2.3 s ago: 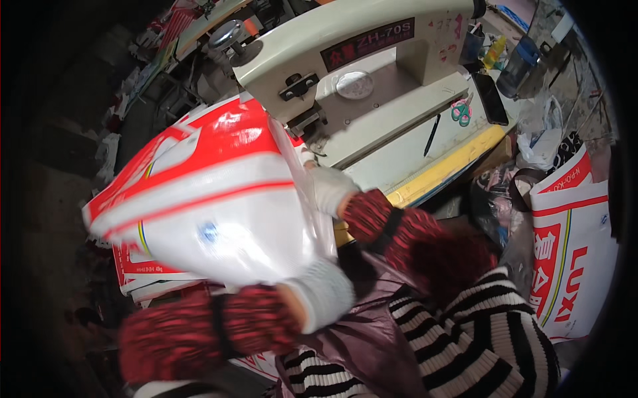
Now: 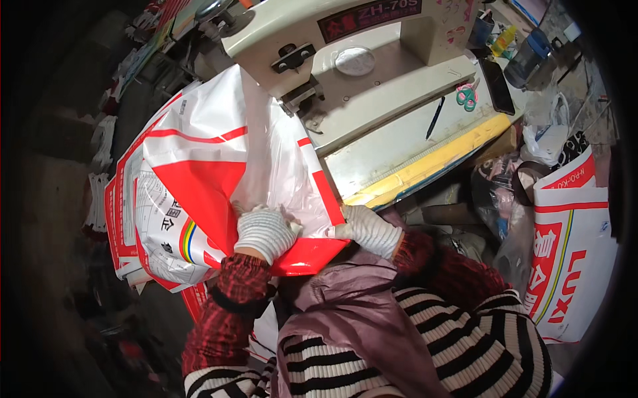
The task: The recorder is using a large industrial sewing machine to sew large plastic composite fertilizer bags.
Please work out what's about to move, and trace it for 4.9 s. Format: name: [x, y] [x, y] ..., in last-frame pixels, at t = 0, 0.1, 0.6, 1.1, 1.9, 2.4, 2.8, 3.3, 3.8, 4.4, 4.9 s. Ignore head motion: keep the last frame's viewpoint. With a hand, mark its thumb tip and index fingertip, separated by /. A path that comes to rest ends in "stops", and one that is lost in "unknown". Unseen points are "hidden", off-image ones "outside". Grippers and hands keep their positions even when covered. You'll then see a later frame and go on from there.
red and white LUXI fertilizer bag: [227, 179] [230, 179] [226, 182] [217, 155] [148, 206] [147, 241] [151, 218] [172, 284] [217, 336] [225, 317] [169, 292]
red and white LUXI fertilizer bag: [125, 214] [125, 214] [125, 214] [125, 214] [125, 214] [125, 214] [125, 214] [125, 214] [125, 214] [125, 214] [150, 202]
left hand: [295, 224]/[279, 219] [292, 222]/[277, 207] [321, 207]/[322, 197] [337, 230]/[335, 220] [322, 207]/[319, 194] [82, 178]/[86, 173] [143, 274]/[141, 274] [238, 329]/[245, 322] [303, 382]/[301, 385] [277, 363]/[259, 368] [260, 163]/[236, 153]
right hand: [328, 237]/[318, 223] [328, 237]/[318, 224] [328, 184]/[321, 186] [322, 189]/[331, 187] [243, 146]/[248, 153] [300, 211]/[289, 194] [285, 277]/[288, 266] [245, 169]/[250, 155] [258, 297]/[264, 289] [285, 267]/[288, 258] [267, 229]/[268, 233]

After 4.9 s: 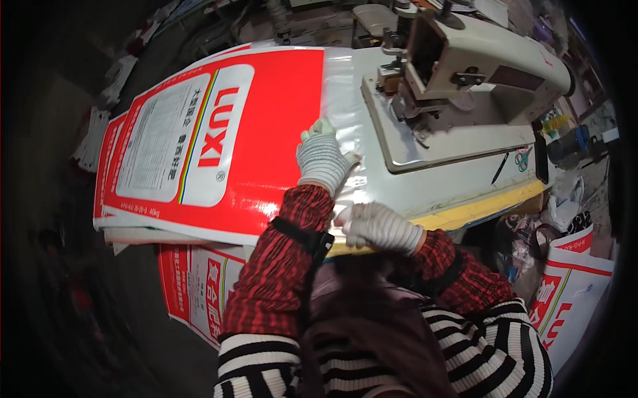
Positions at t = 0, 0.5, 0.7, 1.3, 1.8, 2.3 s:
red and white LUXI fertilizer bag: [214, 144] [239, 125] [237, 123] [250, 201] [223, 212] [208, 235]
left hand: [345, 151]/[322, 130] [301, 130]/[305, 139] [264, 139]/[262, 147] [184, 304]/[185, 300] [146, 319]/[143, 310] [148, 368]/[131, 359]
right hand: [347, 225]/[343, 229] [328, 140]/[330, 147] [347, 168]/[352, 172] [376, 160]/[379, 148] [338, 203]/[335, 196] [324, 148]/[315, 145]

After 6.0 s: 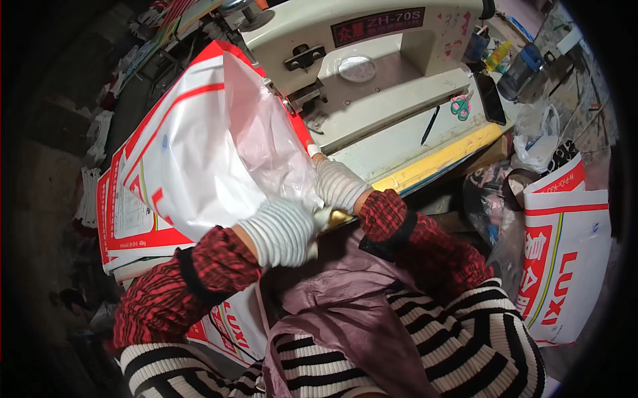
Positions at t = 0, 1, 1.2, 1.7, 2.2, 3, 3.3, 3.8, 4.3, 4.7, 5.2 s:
red and white LUXI fertilizer bag: [214, 159] [227, 158] [236, 158] [224, 161] [230, 143] [241, 155] [231, 159] [235, 158] [252, 164] [244, 142] [197, 173]
left hand: [304, 240]/[304, 220] [347, 275]/[347, 268] [311, 268]/[309, 260] [341, 262]/[339, 253] [344, 232]/[340, 228] [291, 151]/[290, 142] [305, 225]/[287, 210] [342, 206]/[339, 190] [211, 92]/[219, 46] [192, 72]/[193, 68] [234, 237]/[232, 220]
right hand: [316, 177]/[318, 161] [315, 167]/[319, 156] [335, 184]/[334, 158] [334, 185]/[332, 163] [329, 192]/[336, 183] [324, 215]/[327, 219] [333, 219]/[342, 220] [346, 187]/[335, 190] [342, 218]/[346, 211] [332, 188]/[333, 187] [304, 183]/[306, 182]

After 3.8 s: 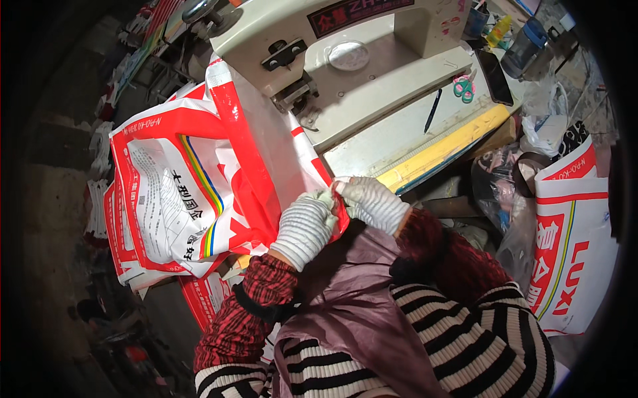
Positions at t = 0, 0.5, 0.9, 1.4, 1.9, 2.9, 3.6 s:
red and white LUXI fertilizer bag: [219, 174] [241, 172] [225, 149] [184, 192] [178, 192] [194, 266] [257, 311]
left hand: [334, 207]/[330, 191] [183, 112]/[180, 66] [163, 94]/[163, 90] [232, 251]/[227, 234] [218, 226]/[214, 218] [278, 333]/[281, 336] [318, 375]/[314, 377]
right hand: [336, 187]/[326, 191] [339, 216]/[344, 207] [325, 186]/[326, 185] [296, 185]/[299, 183] [277, 211]/[274, 187] [246, 173]/[249, 171] [283, 270]/[290, 263]

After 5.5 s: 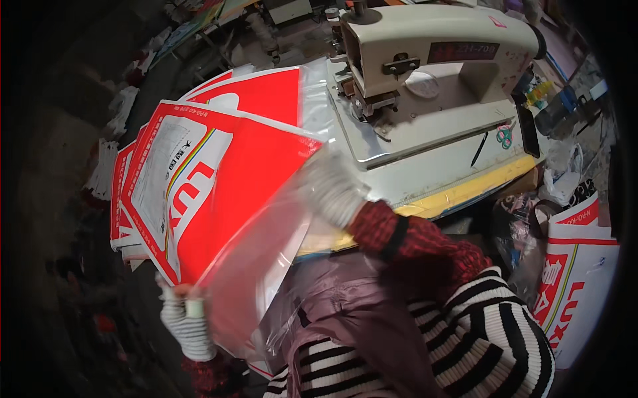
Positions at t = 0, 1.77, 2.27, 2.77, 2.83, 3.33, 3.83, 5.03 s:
red and white LUXI fertilizer bag: [224, 204] [163, 292] [159, 307] [240, 223] [265, 204] [329, 179] [315, 165] [332, 167]
left hand: [192, 289]/[184, 277] [193, 325]/[192, 322] [154, 354]/[157, 345] [116, 116]/[138, 97] [197, 68]/[203, 58] [324, 85]/[308, 89] [301, 114]/[298, 116] [404, 281]/[395, 276]
right hand: [310, 190]/[307, 189] [338, 223]/[324, 220] [348, 225]/[331, 223] [352, 284]/[339, 273] [364, 286]/[349, 275] [415, 265]/[414, 251] [388, 224]/[380, 209] [359, 193]/[367, 185]

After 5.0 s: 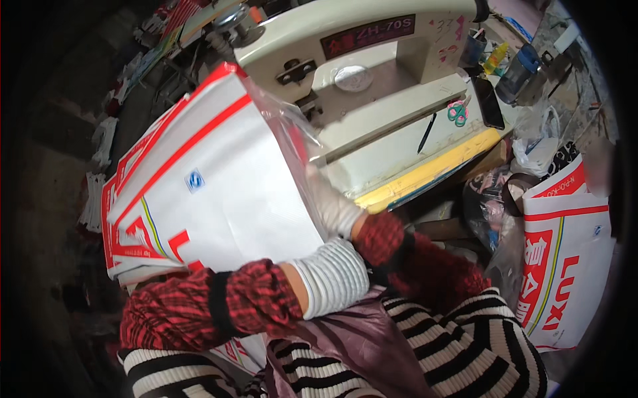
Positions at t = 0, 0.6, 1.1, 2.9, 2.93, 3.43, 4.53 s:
red and white LUXI fertilizer bag: [229, 184] [225, 175] [225, 167] [228, 177] [230, 176] [230, 173] [235, 170]
left hand: [347, 280]/[339, 275] [352, 268]/[351, 266] [346, 263]/[343, 259] [307, 196]/[304, 179] [310, 195]/[307, 181] [312, 204]/[310, 183] [306, 176]/[304, 171]
right hand: [309, 197]/[318, 188] [309, 177]/[310, 161] [310, 176]/[312, 167] [321, 231]/[323, 224] [320, 232]/[322, 224] [326, 191]/[320, 194] [323, 217]/[320, 205]

